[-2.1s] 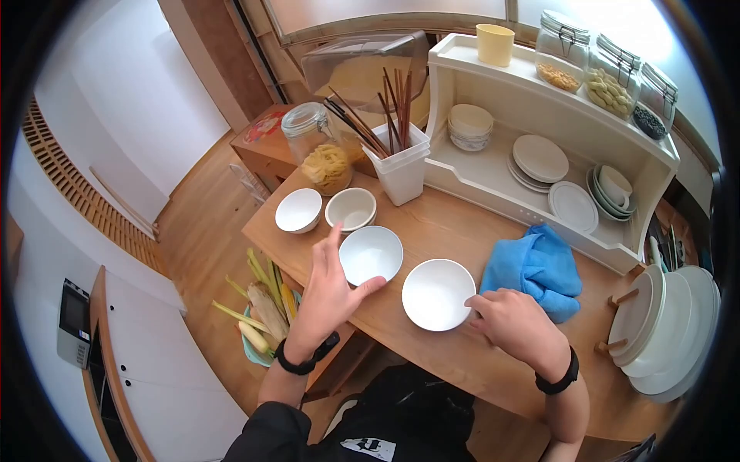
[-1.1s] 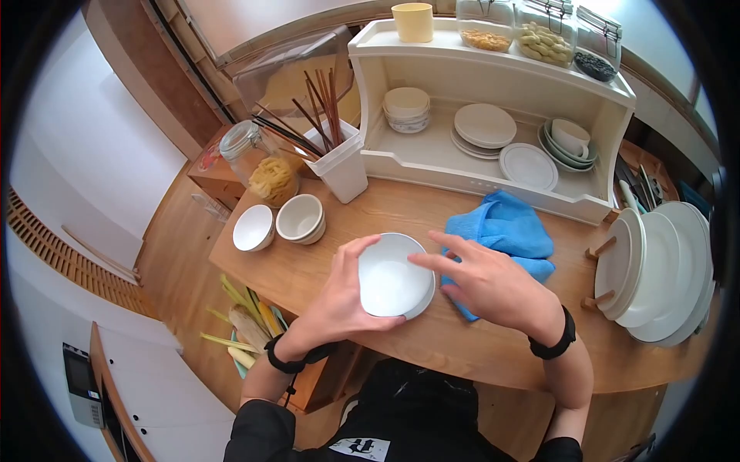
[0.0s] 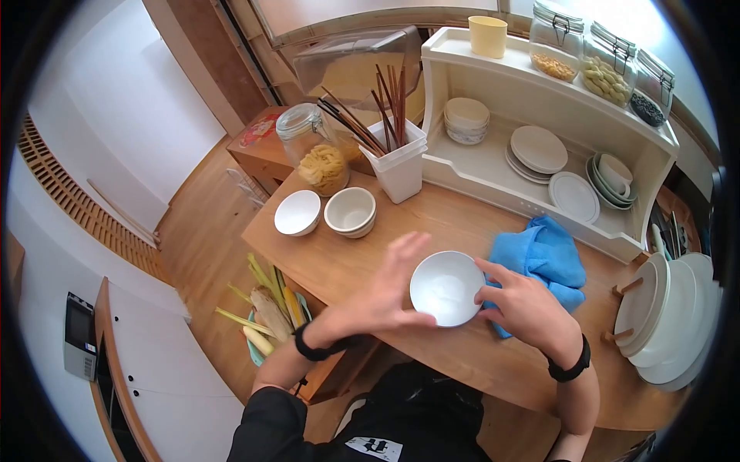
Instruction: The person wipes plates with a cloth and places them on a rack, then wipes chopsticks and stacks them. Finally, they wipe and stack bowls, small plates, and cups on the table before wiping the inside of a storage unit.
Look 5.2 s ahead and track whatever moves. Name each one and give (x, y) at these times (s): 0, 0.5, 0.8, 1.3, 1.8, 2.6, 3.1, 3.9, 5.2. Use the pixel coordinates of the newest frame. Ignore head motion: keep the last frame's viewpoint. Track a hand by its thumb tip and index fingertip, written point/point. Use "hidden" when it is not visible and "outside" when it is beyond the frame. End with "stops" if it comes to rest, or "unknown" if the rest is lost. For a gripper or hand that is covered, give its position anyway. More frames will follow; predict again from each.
white bowl with orange pattern: hidden hidden hidden hidden hidden hidden hidden (450, 317) (360, 222)
pale blue-white bowl: (447, 288) (447, 288) (447, 288) (447, 288) (447, 288) (447, 288) (449, 296) (451, 309) (360, 215)
white bowl: (297, 214) (302, 209) (279, 204) (460, 286) (460, 288) (450, 287) (450, 293) (451, 302) (359, 210)
nested small cream bowls: (350, 211) (350, 211) (350, 211) (350, 211) (350, 211) (358, 217) (466, 287) (453, 286) (356, 196)
left hand: (431, 318)/(422, 234) (316, 232)/(292, 182) (300, 230)/(271, 180) (453, 322)/(475, 238) (458, 332)/(473, 248) (370, 243)/(358, 177) (458, 325)/(493, 234) (442, 335)/(460, 243) (412, 245)/(403, 231)
right hand: (485, 317)/(485, 303) (491, 311)/(488, 292) (493, 309)/(488, 283) (491, 320)/(490, 256) (485, 329)/(478, 282) (480, 330)/(483, 256) (484, 328)/(498, 241) (459, 334)/(484, 252) (552, 306)/(559, 274)

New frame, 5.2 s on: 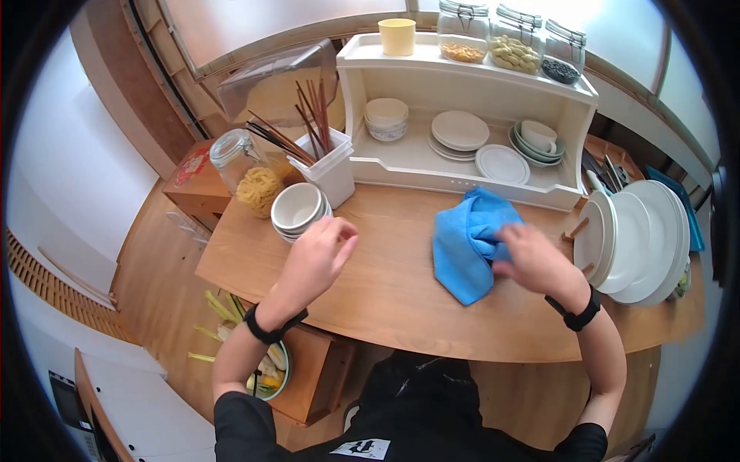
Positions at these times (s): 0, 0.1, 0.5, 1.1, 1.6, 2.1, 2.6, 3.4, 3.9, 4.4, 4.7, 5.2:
blue cloth: (473, 244) (483, 246) (487, 246) (489, 241) (487, 244) (505, 243) (507, 180) (554, 117) (529, 143) (533, 149) (544, 145) (538, 138)
small white bowl with blue pattern: (386, 111) (386, 111) (386, 111) (389, 111) (393, 102) (437, 145) (450, 144) (475, 143) (489, 149) (492, 142) (483, 135) (484, 128)
left hand: (356, 239)/(346, 228) (393, 223)/(379, 219) (402, 131)/(391, 113) (385, 126)/(378, 118) (389, 107)/(386, 109) (425, 152)/(417, 149) (467, 201)/(464, 190) (459, 153)/(463, 110) (478, 165)/(481, 127) (479, 150)/(485, 121) (470, 130)/(474, 107) (474, 140)/(465, 110)
right hand: (504, 262)/(502, 233) (499, 288)/(497, 258) (503, 269)/(503, 253) (501, 264)/(502, 253) (504, 261)/(498, 255) (545, 209)/(539, 197) (497, 182)/(507, 160) (527, 150)/(534, 133) (505, 161)/(515, 144) (502, 173)/(522, 144) (521, 178)/(536, 147) (525, 170)/(537, 147)

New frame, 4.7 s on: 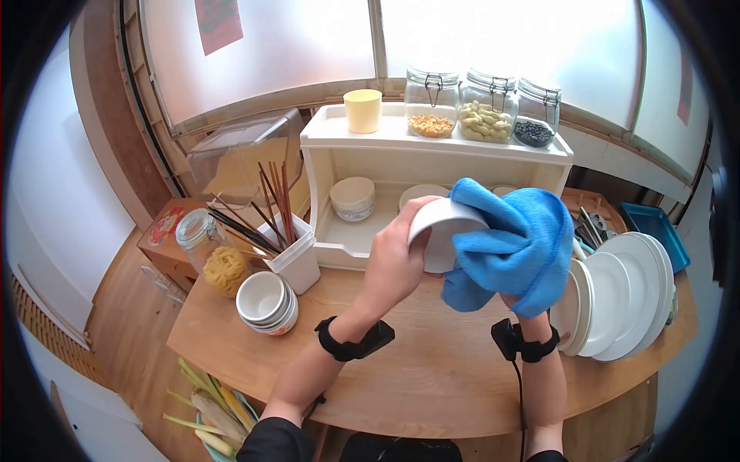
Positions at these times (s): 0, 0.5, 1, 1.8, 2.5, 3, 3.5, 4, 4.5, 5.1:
blue cloth: (512, 246) (507, 237) (510, 230) (474, 291) (482, 286) (486, 275) (496, 270) (496, 252) (509, 250) (541, 244)
small white bowl with blue pattern: (446, 232) (449, 221) (368, 348) (345, 307) (336, 306) stops
plain white footed bowl: (353, 193) (353, 193) (353, 193) (353, 193) (353, 193) (353, 193) (357, 192) (379, 201) (471, 254) (451, 248)
left hand: (433, 228)/(438, 201) (437, 237)/(429, 202) (358, 335)/(363, 319) (335, 317)/(337, 312) (352, 333)/(337, 322) (367, 199)/(357, 190) (366, 202)/(360, 196) (381, 228)/(383, 222) (469, 298)/(482, 270) (441, 217)/(426, 212)
right hand: (490, 265)/(506, 229) (494, 256)/(507, 228) (524, 227)/(534, 202) (459, 305)/(449, 274) (466, 292)/(459, 294) (480, 287)/(473, 281) (491, 274)/(484, 273) (488, 259)/(492, 232) (486, 258)/(491, 244) (510, 262)/(513, 238)

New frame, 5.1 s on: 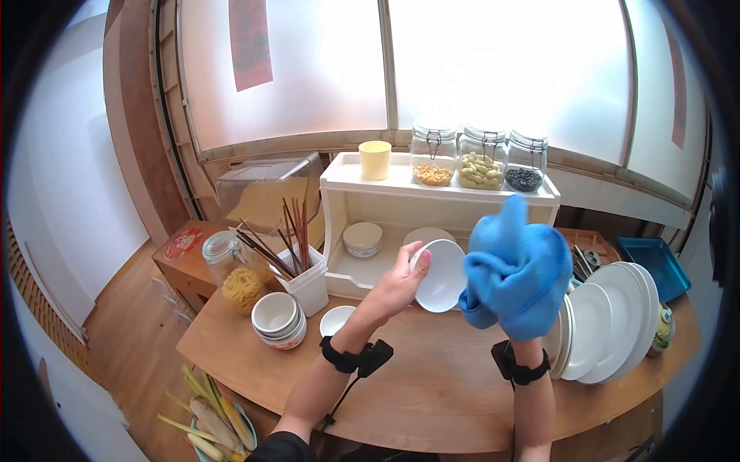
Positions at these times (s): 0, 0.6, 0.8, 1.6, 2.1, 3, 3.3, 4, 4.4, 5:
blue cloth: (517, 273) (498, 289) (498, 287) (443, 292) (470, 301) (426, 370) (466, 325) (474, 311) stops
small white bowl with blue pattern: (338, 322) (338, 322) (338, 322) (338, 322) (338, 322) (338, 322) (338, 322) (338, 322) (350, 325) (373, 354)
plain white footed bowl: (439, 276) (443, 272) (437, 278) (384, 252) (405, 266) (360, 402) (356, 385) (372, 378) stops
left hand: (430, 250)/(422, 247) (417, 246)/(429, 254) (419, 250)/(431, 260) (407, 241)/(402, 255) (381, 225)/(401, 232) (384, 410)/(380, 340) (373, 409)/(366, 344) (378, 365)/(365, 322) (372, 339)/(352, 298) (377, 376)/(386, 328)
right hand: (488, 288)/(493, 269) (461, 297)/(470, 265) (472, 292)/(480, 265) (435, 309)/(436, 284) (461, 292)/(467, 270) (419, 371)/(408, 358) (454, 328)/(455, 300) (457, 310)/(460, 288) stops

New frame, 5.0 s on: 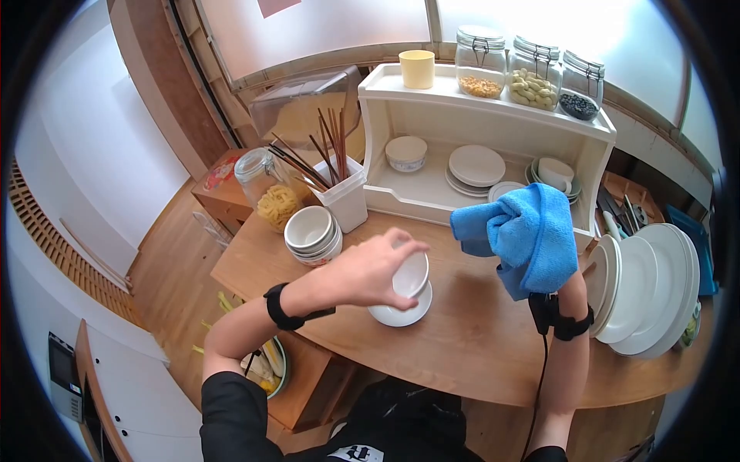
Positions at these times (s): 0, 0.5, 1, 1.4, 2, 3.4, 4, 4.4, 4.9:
blue cloth: (524, 237) (523, 239) (522, 238) (529, 236) (537, 232) (523, 229) (548, 222) (564, 194) (524, 215)
small white bowl with blue pattern: (406, 273) (408, 293) (409, 291) (395, 245) (381, 236) stops
plain white footed bowl: (401, 304) (401, 304) (411, 301) (398, 255) (375, 249) stops
white bowl with gray floral pattern: (406, 150) (406, 150) (406, 150) (406, 150) (403, 150) (487, 192) (509, 218) (489, 176) (491, 179)
left hand: (410, 300)/(424, 246) (409, 324)/(428, 272) (399, 325)/(438, 278) (391, 279)/(417, 231) (419, 164)/(417, 152) (471, 230)/(480, 225) (519, 229)/(512, 166) (494, 161)/(482, 158) (494, 181)/(475, 156)
right hand: (503, 232)/(508, 206) (508, 228)/(513, 200) (508, 226)/(511, 208) (511, 225)/(515, 208) (521, 233)/(528, 215) (528, 185)/(518, 180) (527, 198)/(540, 188) (567, 189)/(572, 177) (504, 212)/(514, 184)

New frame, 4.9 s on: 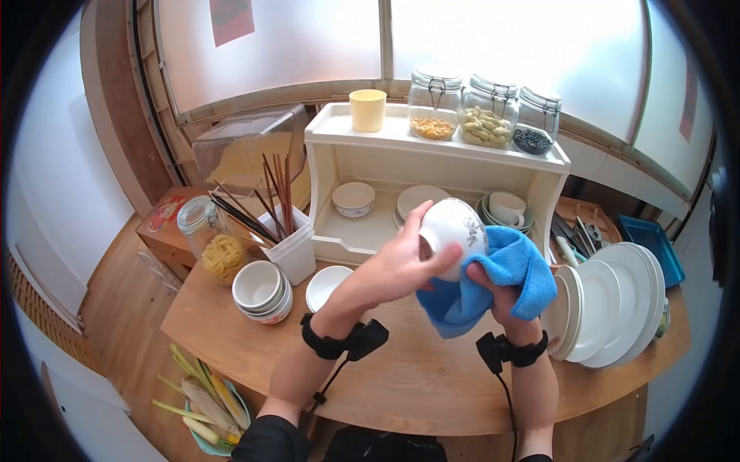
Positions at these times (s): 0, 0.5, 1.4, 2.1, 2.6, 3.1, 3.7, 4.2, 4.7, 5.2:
blue cloth: (491, 278) (501, 280) (505, 272) (529, 293) (458, 321) (402, 373) stops
small white bowl with blue pattern: (330, 288) (330, 288) (330, 288) (330, 288) (330, 288) (330, 288) (330, 288) (331, 293) (331, 294) (334, 323)
plain white footed bowl: (323, 300) (323, 300) (323, 300) (323, 300) (323, 300) (323, 300) (323, 300) (326, 314) (324, 315) (318, 344)
white bowl with gray floral pattern: (452, 238) (461, 246) (467, 251) (461, 306) (358, 390) (317, 385) (307, 376) (305, 377) stops
left hand: (456, 241)/(431, 207) (450, 297)/(490, 223) (451, 294)/(468, 195) (444, 300)/(449, 250) (344, 389)/(351, 380) (323, 388)/(333, 381) (319, 374)/(328, 374) (319, 373)/(327, 366) (315, 366)/(314, 346) (288, 326)/(326, 334)
right hand: (466, 269)/(474, 235) (482, 268)/(487, 234) (478, 253)/(486, 226) (493, 262)/(503, 250) (454, 313)/(452, 295) (374, 300)/(379, 295) (362, 294)/(357, 305) (362, 288)/(359, 302) (360, 297)/(360, 303) (366, 316)/(363, 312)

